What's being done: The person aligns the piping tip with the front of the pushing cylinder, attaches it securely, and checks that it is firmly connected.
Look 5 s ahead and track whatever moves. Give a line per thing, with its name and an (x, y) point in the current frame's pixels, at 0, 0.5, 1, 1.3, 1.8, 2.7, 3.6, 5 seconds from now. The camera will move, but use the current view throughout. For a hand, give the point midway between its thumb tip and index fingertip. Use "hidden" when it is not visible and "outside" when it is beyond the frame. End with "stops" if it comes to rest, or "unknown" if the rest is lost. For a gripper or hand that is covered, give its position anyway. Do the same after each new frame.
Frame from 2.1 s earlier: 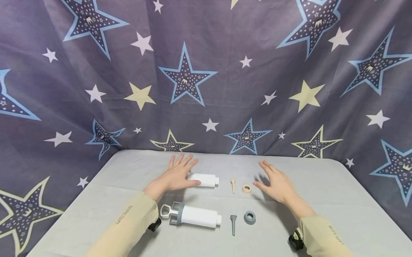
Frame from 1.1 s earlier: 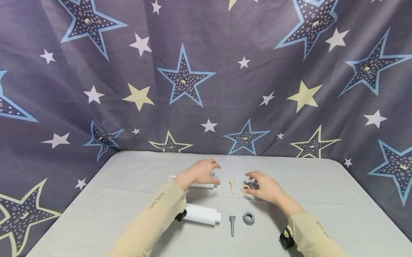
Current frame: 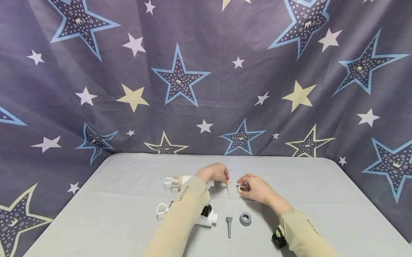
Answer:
beige piping tip: (228, 187) (228, 188) (224, 183) (219, 181) (219, 175) (222, 168) (230, 171) (233, 174)
beige screw ring: (242, 189) (242, 189) (241, 187) (239, 184) (240, 179) (232, 174) stops
left hand: (224, 182) (221, 183) (217, 176) (213, 172) (213, 169) (217, 167) (225, 171) (216, 168)
right hand: (235, 188) (235, 190) (236, 186) (235, 182) (234, 179) (227, 174) stops

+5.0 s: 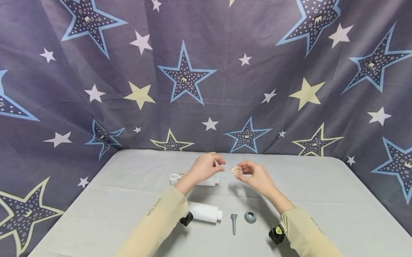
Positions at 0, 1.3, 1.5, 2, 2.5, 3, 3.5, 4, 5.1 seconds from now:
white piping cylinder with beige collar: (200, 180) (200, 179) (200, 179) (199, 176) (203, 173) (208, 171) (211, 170) stops
left hand: (221, 166) (202, 181) (201, 181) (201, 178) (205, 174) (212, 171) (214, 172) stops

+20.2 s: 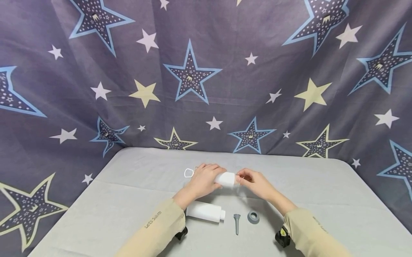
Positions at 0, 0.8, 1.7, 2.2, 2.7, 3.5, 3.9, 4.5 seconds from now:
left hand: (220, 178) (217, 184) (219, 182) (228, 186) (235, 202) (233, 215) stops
right hand: (231, 177) (227, 185) (234, 182) (251, 185) (250, 200) (246, 214) stops

